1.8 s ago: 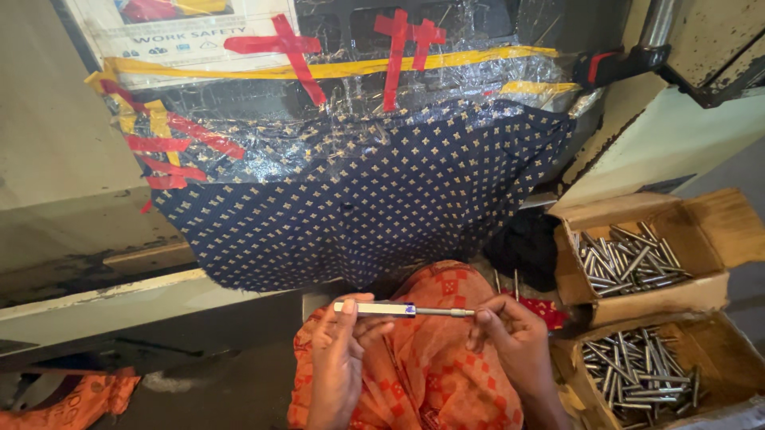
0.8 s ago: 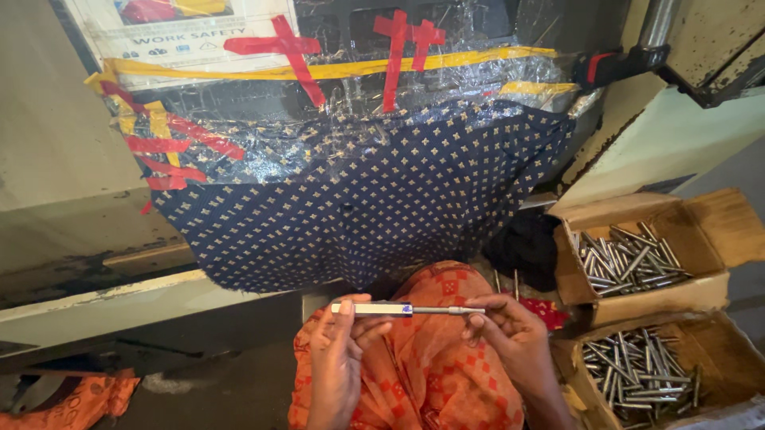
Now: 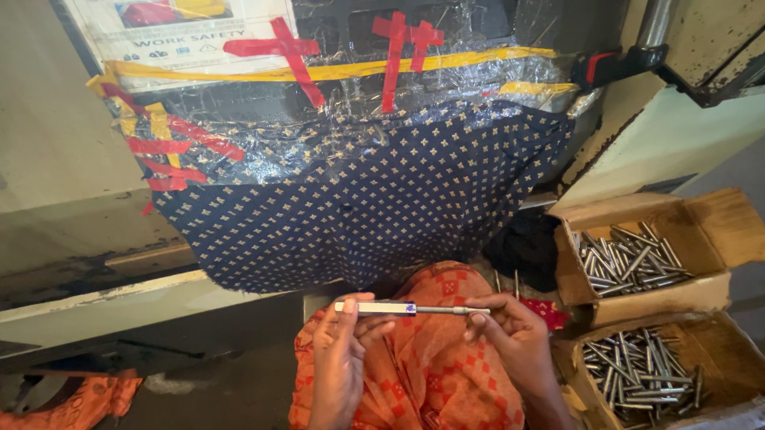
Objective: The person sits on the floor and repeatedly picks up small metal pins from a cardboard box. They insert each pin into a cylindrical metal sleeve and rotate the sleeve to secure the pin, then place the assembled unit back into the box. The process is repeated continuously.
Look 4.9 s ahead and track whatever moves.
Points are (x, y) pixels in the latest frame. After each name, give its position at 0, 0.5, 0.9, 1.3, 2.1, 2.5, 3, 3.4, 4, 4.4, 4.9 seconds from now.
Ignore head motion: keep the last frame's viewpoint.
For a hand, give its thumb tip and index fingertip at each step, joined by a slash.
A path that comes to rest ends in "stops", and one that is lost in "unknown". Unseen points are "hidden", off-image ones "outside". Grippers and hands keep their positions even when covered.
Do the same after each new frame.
hexagonal metal sleeve with blue mark: (375, 308) (377, 309) (373, 308) (376, 309) (374, 309) (367, 308) (376, 325) (402, 356) (402, 366) (397, 370) (399, 374)
stepped steel pin: (452, 311) (451, 311) (450, 310) (450, 313) (453, 312) (464, 322) (439, 338) (428, 372) (427, 383) (433, 364) (423, 364)
left hand: (347, 302)/(372, 299) (348, 304)/(372, 300) (345, 302)/(369, 299) (346, 304)/(371, 300) (344, 303)/(370, 300) (338, 304)/(363, 299) (391, 316)/(397, 324) (432, 358)/(436, 372) (431, 368)/(443, 386) (404, 331)/(423, 340) (407, 334)/(422, 348)
right hand: (477, 316)/(470, 305) (483, 315)/(473, 308) (478, 320)/(474, 304) (483, 310)/(477, 318) (476, 321)/(474, 306) (499, 305)/(493, 320) (464, 325)/(463, 329) (444, 351)/(445, 351) (449, 362)/(451, 359) (463, 333)/(461, 345) (448, 331)/(444, 339)

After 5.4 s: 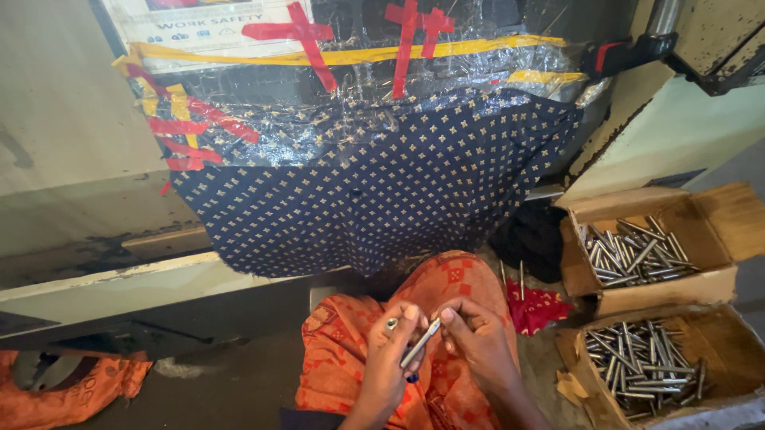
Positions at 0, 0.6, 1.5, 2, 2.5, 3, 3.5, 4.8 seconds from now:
hexagonal metal sleeve with blue mark: (400, 350) (392, 348) (393, 350) (389, 346) (386, 349) (381, 343) (382, 342) (358, 329)
stepped steel pin: (422, 342) (406, 346) (413, 343) (412, 347) (419, 338) (409, 344) (413, 340) (438, 304)
left hand: (409, 309)/(421, 326) (396, 310)/(406, 330) (394, 309)/(417, 324) (397, 314)/(410, 333) (392, 311)/(397, 343) (394, 318)/(410, 333) (400, 324)/(408, 333) (362, 286)/(382, 294)
right hand: (446, 313)/(439, 317) (433, 318)/(426, 325) (438, 315)/(432, 323) (436, 316)/(429, 324) (441, 310)/(433, 317) (435, 313)/(429, 324) (435, 312)/(431, 324) (453, 279)/(452, 274)

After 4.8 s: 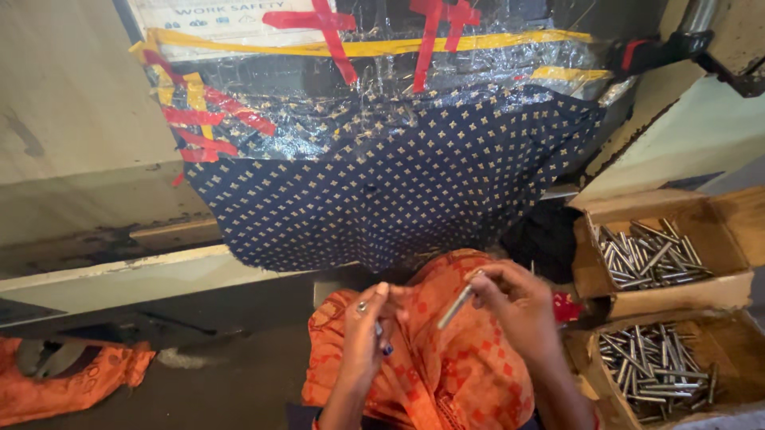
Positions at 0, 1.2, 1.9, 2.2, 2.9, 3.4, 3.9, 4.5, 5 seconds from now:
hexagonal metal sleeve with blue mark: (375, 328) (391, 334) (382, 309) (355, 292) (362, 251) (378, 233) (374, 239) (373, 243) (365, 247)
stepped steel pin: (458, 305) (498, 276) hidden hidden hidden hidden hidden hidden hidden
stepped steel pin: (533, 269) (533, 269) (533, 269) (539, 270) (532, 252) (448, 237) (440, 241) (438, 248) (430, 252)
left hand: (380, 285)/(400, 293) (395, 301)/(408, 325) (363, 266)/(372, 278) (344, 240)/(355, 249) (319, 217)/(336, 226) (330, 203)/(350, 210) (327, 212)/(345, 221) (328, 216)/(345, 225) (316, 221)/(333, 230)
right hand: (474, 280)/(473, 274) (528, 263)/(525, 262) (589, 292)/(592, 285) (536, 272)/(548, 266) (534, 247)/(541, 239) (459, 242)/(455, 227) (449, 254)/(445, 235) (451, 257)/(446, 235) (445, 261)/(448, 244)

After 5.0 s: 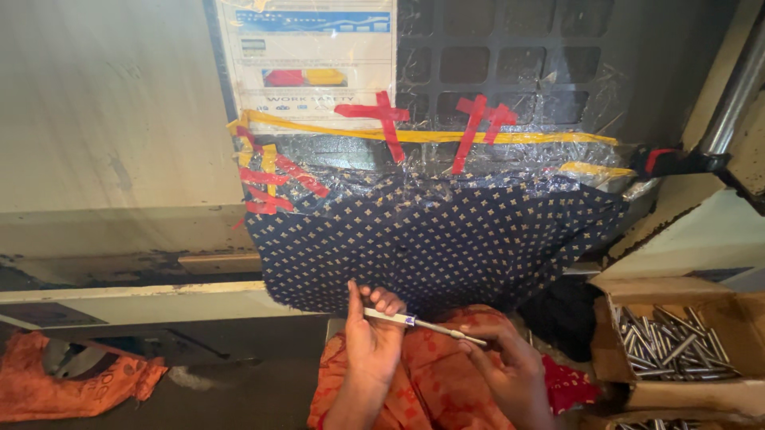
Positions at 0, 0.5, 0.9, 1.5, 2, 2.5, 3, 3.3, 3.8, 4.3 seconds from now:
hexagonal metal sleeve with blue mark: (390, 317) (390, 320) (389, 324) (391, 333) (385, 328) stops
stepped steel pin: (451, 333) (447, 334) (446, 339) (449, 349) (444, 344) (441, 344) (439, 341) stops
right hand: (464, 344)/(468, 329) (469, 341)/(465, 331) (464, 357)/(461, 347) (465, 352)/(471, 358) (462, 360)/(456, 339) (469, 352)/(467, 355) (459, 357)/(459, 342) (469, 343)/(462, 331) (462, 345)/(452, 332) (455, 350)/(453, 339)

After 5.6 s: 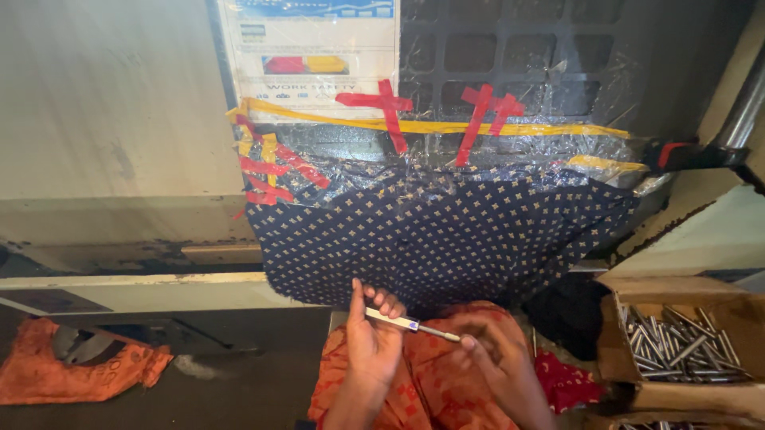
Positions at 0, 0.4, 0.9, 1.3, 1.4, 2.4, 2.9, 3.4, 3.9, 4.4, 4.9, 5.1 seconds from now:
right hand: (464, 340)/(456, 326) (454, 340)/(447, 336) (455, 346)/(451, 335) (457, 347)/(451, 338) (454, 359)/(458, 355) (457, 350)/(453, 340) (455, 359)/(455, 352) (454, 356)/(457, 345) (460, 341)/(451, 345) (455, 343)/(452, 346) (457, 361)/(457, 351) (454, 342)/(449, 343)

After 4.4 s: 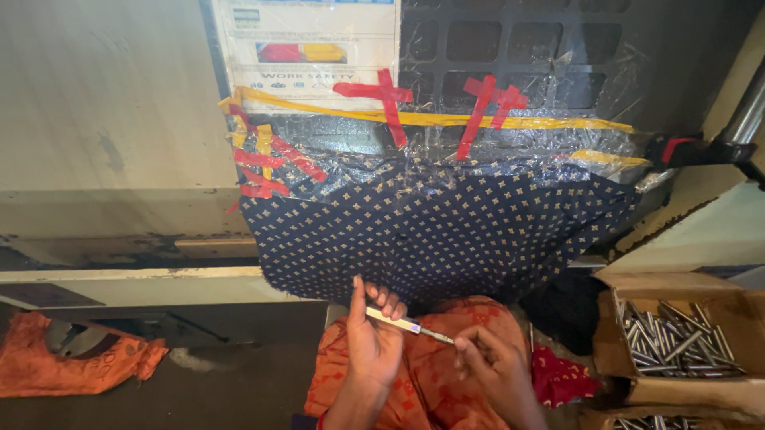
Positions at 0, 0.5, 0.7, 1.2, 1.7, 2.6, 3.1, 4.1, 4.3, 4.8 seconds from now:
hexagonal metal sleeve with blue mark: (393, 320) (392, 323) (392, 323) (388, 326) (386, 340) (403, 377) (394, 369) (377, 342) stops
stepped steel pin: (440, 337) (441, 340) (440, 339) (433, 342) (445, 361) (460, 398) (452, 379) (429, 361) (433, 358) (437, 363)
left hand: (352, 282)/(369, 297) (351, 284)/(369, 300) (351, 285)/(368, 301) (347, 287)/(363, 303) (336, 292)/(354, 322) (329, 318)/(358, 365) (317, 322)/(351, 363) (321, 298)/(347, 328) (319, 296)/(344, 326) (328, 299)/(353, 327)
right hand: (454, 340)/(451, 343) (456, 358)/(457, 349) (453, 339)/(448, 339) (447, 357)/(446, 343) (465, 365)/(458, 366) (467, 403)/(487, 392) (471, 387)/(475, 380) (453, 378)/(449, 347) (445, 361)/(441, 362) (465, 366)/(457, 354)

